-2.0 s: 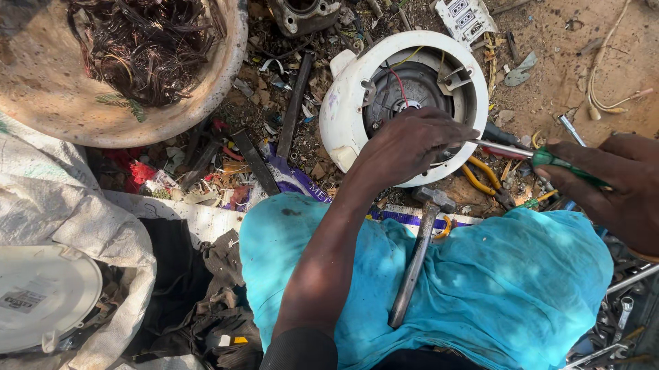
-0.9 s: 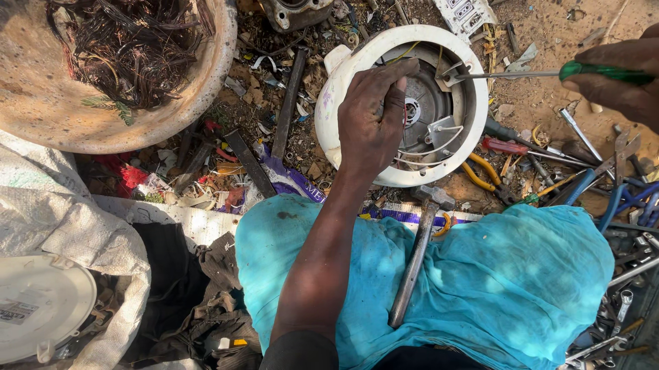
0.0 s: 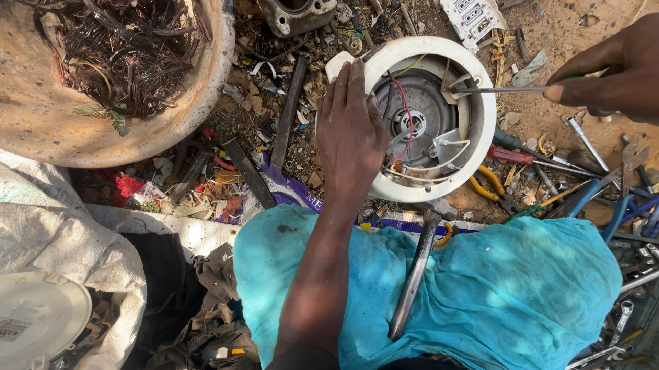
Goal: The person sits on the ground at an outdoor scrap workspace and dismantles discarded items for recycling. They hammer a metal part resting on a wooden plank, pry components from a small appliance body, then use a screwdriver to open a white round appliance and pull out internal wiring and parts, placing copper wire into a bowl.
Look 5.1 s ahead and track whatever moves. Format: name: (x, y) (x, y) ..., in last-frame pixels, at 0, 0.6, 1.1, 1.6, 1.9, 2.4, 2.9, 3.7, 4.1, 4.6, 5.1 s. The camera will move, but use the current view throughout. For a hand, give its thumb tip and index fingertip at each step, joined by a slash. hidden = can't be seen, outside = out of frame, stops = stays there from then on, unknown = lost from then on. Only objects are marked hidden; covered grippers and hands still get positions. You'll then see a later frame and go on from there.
green-handled screwdriver: (546, 89) (536, 82) (538, 77) (528, 81) (507, 85) (533, 84) (523, 87) (534, 84) (499, 78) (544, 115) (560, 179)
white round appliance body: (410, 118) (404, 117) (405, 116) (407, 118) (407, 117) (407, 118) (406, 118) (407, 119) (394, 112) (389, 111) (381, 109)
left hand: (372, 97)/(355, 61) (371, 95)/(358, 55) (369, 97)/(357, 55) (367, 92)/(357, 52) (367, 93)/(355, 53) (365, 91)/(353, 53) (361, 91)/(350, 53) (404, 93)/(409, 62) (406, 96)/(427, 72) (394, 88)/(415, 70) (398, 83)/(415, 78)
right hand: (558, 96)/(563, 87) (540, 95)/(562, 77) (560, 104)/(567, 69) (560, 96)/(566, 70) (555, 96)/(544, 63) (546, 102)/(570, 83) (558, 108)/(558, 63) (546, 108)/(545, 69) (468, 85)/(490, 67) (501, 103)/(513, 102) (524, 165)/(533, 164)

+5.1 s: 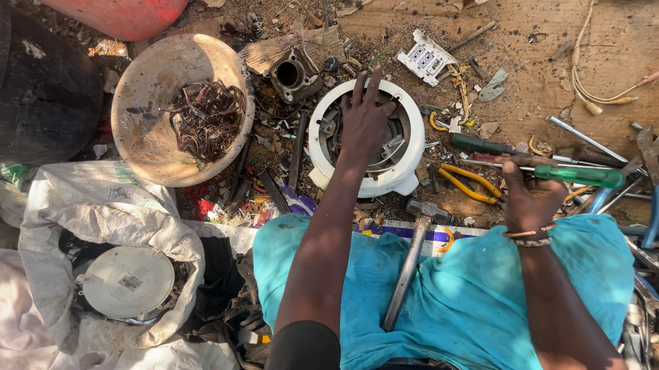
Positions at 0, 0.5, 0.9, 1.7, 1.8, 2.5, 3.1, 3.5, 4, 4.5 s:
green-handled screwdriver: (546, 172) (545, 162) (520, 153) (508, 136) (513, 131) (347, 93) (335, 89) (332, 90) (323, 95) (329, 88)
left hand: (378, 118)/(393, 112) (349, 149)/(349, 141) (377, 125)/(378, 115) (163, 245)/(147, 247) (148, 253)/(124, 255) (344, 126)/(347, 112) (347, 126)/(349, 113) stops
right hand: (505, 164)/(514, 162) (501, 158)/(506, 157) (507, 153)/(495, 158) (509, 152)/(506, 166) (508, 150)/(507, 161) (340, 103)/(351, 67) (329, 97)/(334, 60) (320, 102)/(334, 64) (327, 46)/(341, 82) (335, 44)/(350, 81)

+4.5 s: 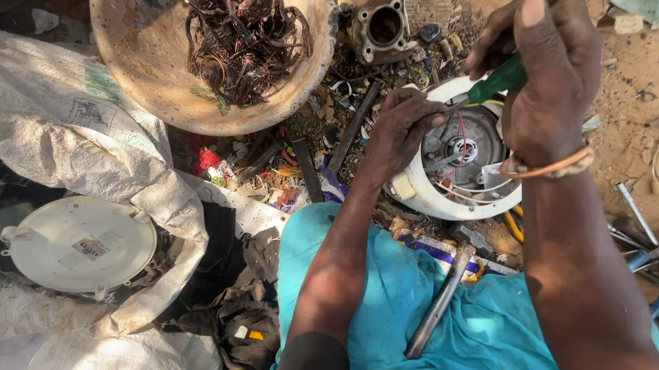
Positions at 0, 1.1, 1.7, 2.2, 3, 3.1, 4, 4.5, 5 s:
green-handled screwdriver: (486, 89) (485, 98) (492, 99) (477, 107) (440, 101) (440, 100) (352, 79) (350, 77) (394, 42)
left hand: (443, 125)/(445, 108) (445, 125)/(451, 105) (445, 128)/(450, 110) (444, 130)/(449, 112) (442, 124)/(445, 113) (443, 124)/(443, 112) (394, 93)/(397, 83) (391, 88)/(394, 78) (409, 81)/(407, 66)
right hand: (549, 39)/(519, 91) (503, 107)/(516, 75) (493, 119)/(506, 78) (488, 130)/(476, 89) (454, 116)/(460, 104) (452, 115)/(455, 105) (442, 138)/(431, 122) (459, 117)/(464, 111) (326, 117)/(333, 91)

